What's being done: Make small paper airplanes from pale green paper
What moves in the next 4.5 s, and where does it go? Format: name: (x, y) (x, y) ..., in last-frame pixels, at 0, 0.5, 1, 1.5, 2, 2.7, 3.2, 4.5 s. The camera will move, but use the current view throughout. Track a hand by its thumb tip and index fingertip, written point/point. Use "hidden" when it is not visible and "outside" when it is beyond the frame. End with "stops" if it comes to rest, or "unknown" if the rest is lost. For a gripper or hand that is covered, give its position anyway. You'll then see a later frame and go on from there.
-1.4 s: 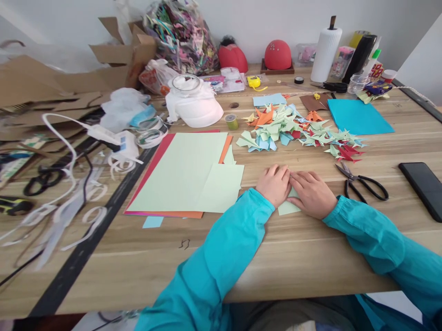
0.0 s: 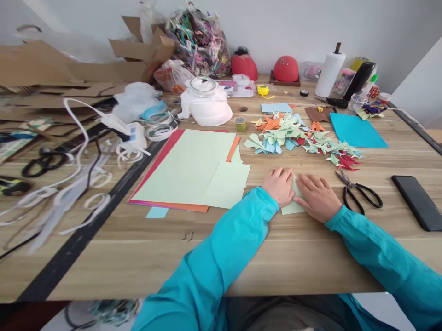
left hand: (293, 189)/(294, 175) (289, 185)/(293, 174) (282, 183)/(289, 162) (288, 183)/(291, 163) (289, 181)/(295, 171) (285, 178)/(288, 164) (287, 181)/(281, 175) (293, 178)/(293, 170)
right hand: (295, 197)/(296, 180) (292, 195)/(293, 174) (288, 192)/(292, 172) (288, 191)/(291, 171) (297, 210)/(302, 190) (298, 175)/(293, 171) (294, 179)/(287, 178) (295, 177)/(289, 175)

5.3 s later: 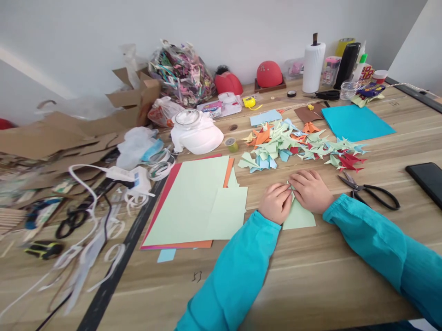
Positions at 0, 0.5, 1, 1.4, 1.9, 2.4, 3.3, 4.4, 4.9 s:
left hand: (292, 195)/(296, 191) (292, 196)/(295, 192) (295, 200)/(293, 186) (282, 199)/(290, 186) (282, 193)/(289, 187) (287, 192)/(292, 189) (291, 194)/(293, 189) (292, 196)/(296, 192) (292, 199)/(293, 189)

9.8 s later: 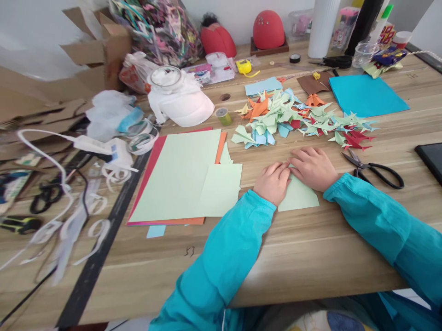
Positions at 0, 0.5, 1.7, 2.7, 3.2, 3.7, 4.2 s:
pale green folded paper airplane: (296, 191) (296, 192) (296, 189) (296, 190) (293, 187) (296, 189) (296, 200)
left hand: (289, 179)/(291, 170) (289, 178)/(291, 171) (288, 176)/(290, 175) (280, 212)/(283, 208) (283, 176)/(281, 171) (301, 178)/(294, 174) (296, 171)/(290, 181)
right hand: (291, 167)/(291, 163) (291, 168)/(290, 159) (294, 167)/(289, 161) (294, 167)/(288, 159) (293, 166)/(289, 159) (294, 162)/(293, 157) (291, 170)/(299, 170)

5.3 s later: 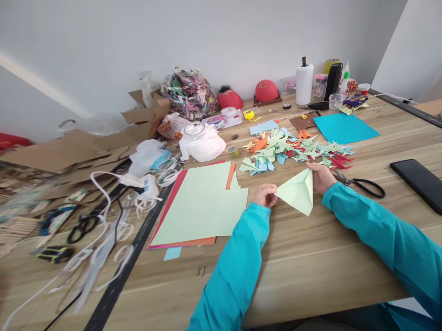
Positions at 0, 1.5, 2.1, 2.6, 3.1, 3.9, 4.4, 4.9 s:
pale green folded paper airplane: (298, 191) (256, 173) (264, 173) (255, 174) (259, 175) (272, 182) (306, 214) (303, 221)
left hand: (276, 190)/(274, 196) (276, 174)/(282, 178) (283, 178)/(288, 182) (274, 173)/(279, 178) (289, 183)/(288, 183) (286, 180)/(288, 183) (294, 195)/(291, 196) (290, 183)/(286, 195)
right hand: (304, 162)/(313, 168) (284, 196)/(285, 202) (283, 197)/(286, 200) (285, 191)/(285, 195) (287, 185)/(289, 190) (298, 177)/(303, 180) (292, 181)/(297, 184) (289, 192)/(292, 196)

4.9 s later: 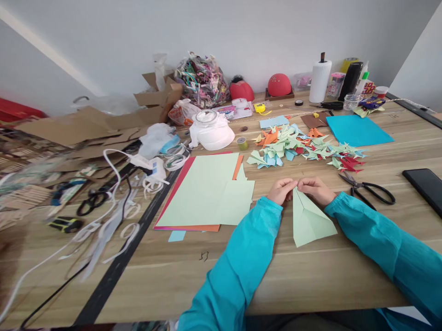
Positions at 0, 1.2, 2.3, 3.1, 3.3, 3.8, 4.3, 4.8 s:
pale green folded paper airplane: (309, 219) (298, 200) (287, 188) (313, 176) (322, 164) (312, 161) (319, 158) (323, 155)
left hand: (299, 180)/(294, 192) (283, 171)/(278, 181) (267, 166)/(265, 176) (285, 170)/(283, 175) (298, 178)/(296, 181) (306, 185)/(304, 193) (307, 185)/(307, 193) (303, 185)/(303, 191)
right hand: (297, 189)/(300, 193) (301, 187)/(305, 190) (309, 179)/(313, 184) (293, 187)/(291, 187) (304, 171)/(302, 182) (300, 178)/(299, 180) (305, 169)/(305, 173) (311, 165)/(309, 167)

